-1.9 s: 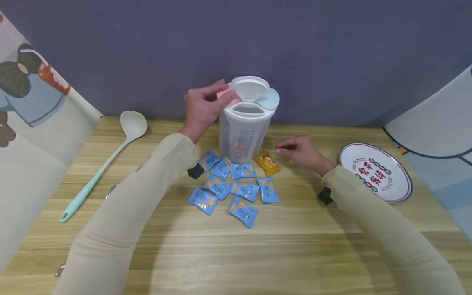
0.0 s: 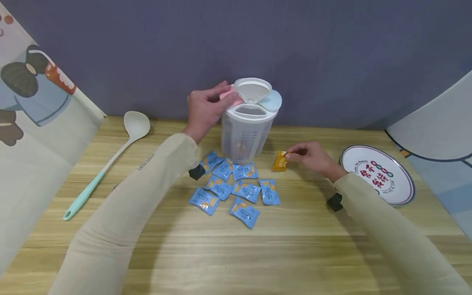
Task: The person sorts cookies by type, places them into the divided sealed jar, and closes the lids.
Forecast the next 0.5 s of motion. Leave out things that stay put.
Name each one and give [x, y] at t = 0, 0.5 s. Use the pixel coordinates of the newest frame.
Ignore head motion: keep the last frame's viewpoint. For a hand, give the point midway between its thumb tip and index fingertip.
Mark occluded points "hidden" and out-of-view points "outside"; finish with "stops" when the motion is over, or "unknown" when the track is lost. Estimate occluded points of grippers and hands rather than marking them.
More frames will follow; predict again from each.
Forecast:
orange cookie packet: [280, 161] [293, 149]
right hand: [289, 156] [307, 146]

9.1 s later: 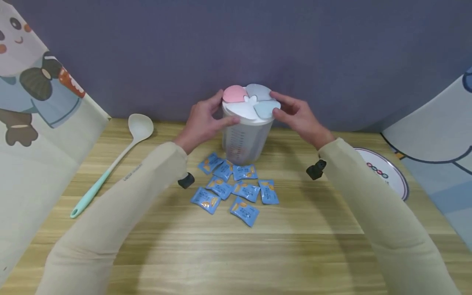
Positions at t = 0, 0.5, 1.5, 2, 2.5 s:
right hand: [274, 100] [276, 110] [272, 110] [270, 114] [267, 118]

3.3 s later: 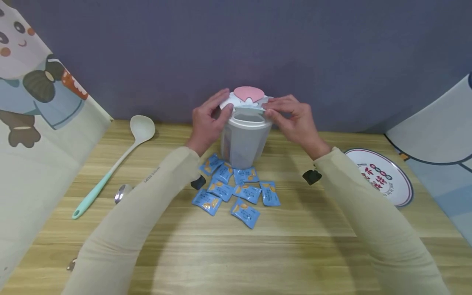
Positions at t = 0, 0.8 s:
right hand: [269, 111] [270, 97]

